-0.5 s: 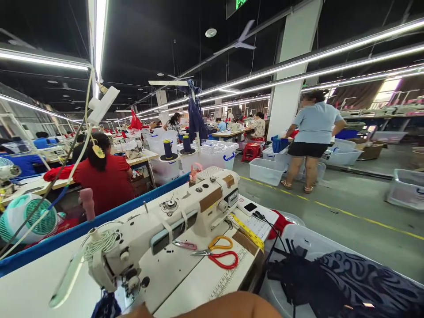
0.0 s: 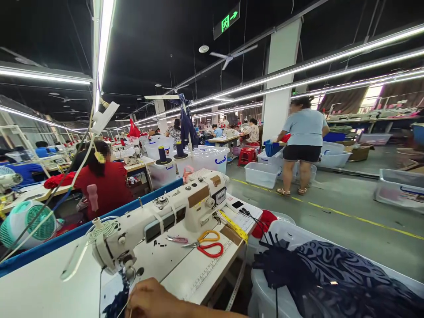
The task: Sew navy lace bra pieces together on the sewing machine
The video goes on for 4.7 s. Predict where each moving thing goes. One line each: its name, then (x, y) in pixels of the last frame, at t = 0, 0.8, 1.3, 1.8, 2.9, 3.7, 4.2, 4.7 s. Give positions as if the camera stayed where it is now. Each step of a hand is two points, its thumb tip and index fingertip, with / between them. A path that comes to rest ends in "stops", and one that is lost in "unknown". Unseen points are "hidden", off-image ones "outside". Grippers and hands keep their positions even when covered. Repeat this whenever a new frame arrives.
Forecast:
thin white tie band: hidden (79, 182) (84, 229) hidden hidden hidden hidden hidden
right hand: (121, 309)/(130, 310) (72, 186)/(80, 179) (80, 233)/(86, 225) outside/(90, 288) outside/(65, 315) outside outside outside

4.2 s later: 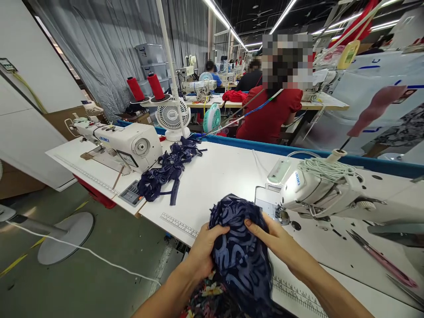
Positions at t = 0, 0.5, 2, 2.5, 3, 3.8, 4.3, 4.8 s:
stack of navy lace bra cup pieces: (241, 247) (228, 226) (242, 254) (227, 153) (228, 160) stops
single navy lace bra cup piece: hidden hidden hidden hidden (223, 156) (243, 210) (244, 204) (249, 199)
left hand: (231, 226)/(228, 222) (215, 214)/(221, 215) (247, 264)/(251, 225) (230, 167)/(237, 160) (232, 165)/(231, 166) (256, 233)/(254, 231) (262, 229)/(270, 216) (266, 223)/(274, 207)
right hand: (246, 216)/(239, 206) (252, 272)/(238, 267) (244, 240)/(233, 225) unknown

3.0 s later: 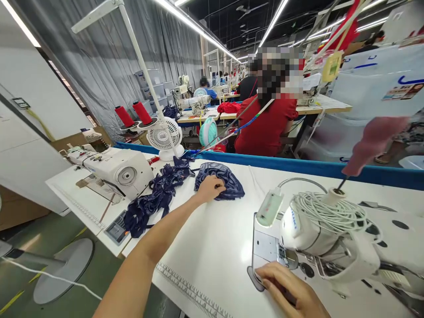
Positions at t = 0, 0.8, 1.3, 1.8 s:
single navy lace bra cup piece: (215, 178) (237, 252) (240, 242) (245, 235)
left hand: (226, 188)/(225, 189) (253, 288)/(252, 283) (263, 279)/(272, 259) (267, 270)/(276, 246)
right hand: (268, 283)/(261, 284) (312, 307)/(292, 295) (285, 316)/(267, 299) (292, 268)/(277, 251)

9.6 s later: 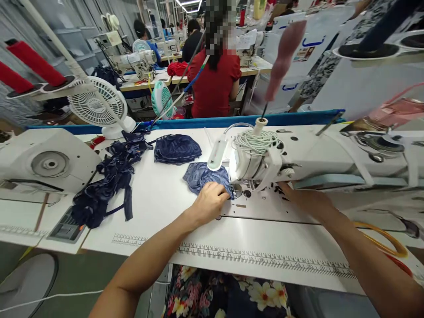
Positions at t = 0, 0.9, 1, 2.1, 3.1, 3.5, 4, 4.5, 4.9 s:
left hand: (217, 198)/(227, 199) (231, 202)/(229, 210) (230, 200)/(227, 208) (230, 194)/(227, 202) (227, 194)/(227, 199) (227, 193)/(226, 197) (221, 198)/(230, 198) stops

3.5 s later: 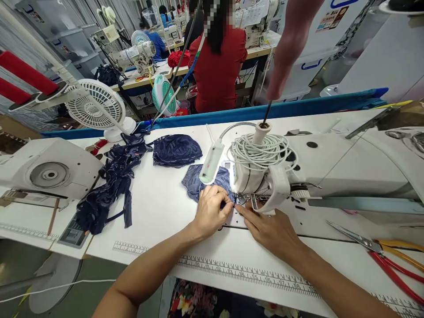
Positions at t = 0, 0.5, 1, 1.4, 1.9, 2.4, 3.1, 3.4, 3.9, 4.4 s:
left hand: (229, 202)/(228, 206) (222, 208)/(232, 208) (222, 208)/(233, 207) (221, 209)/(233, 207) (215, 206)/(231, 199) stops
right hand: (250, 213)/(239, 209) (253, 212)/(241, 207) (253, 212)/(238, 206) (259, 208)/(253, 213) (256, 208)/(255, 212) (259, 209)/(255, 211) (259, 207)/(257, 211) (266, 207)/(262, 214) (264, 207)/(258, 208) (267, 205)/(263, 212)

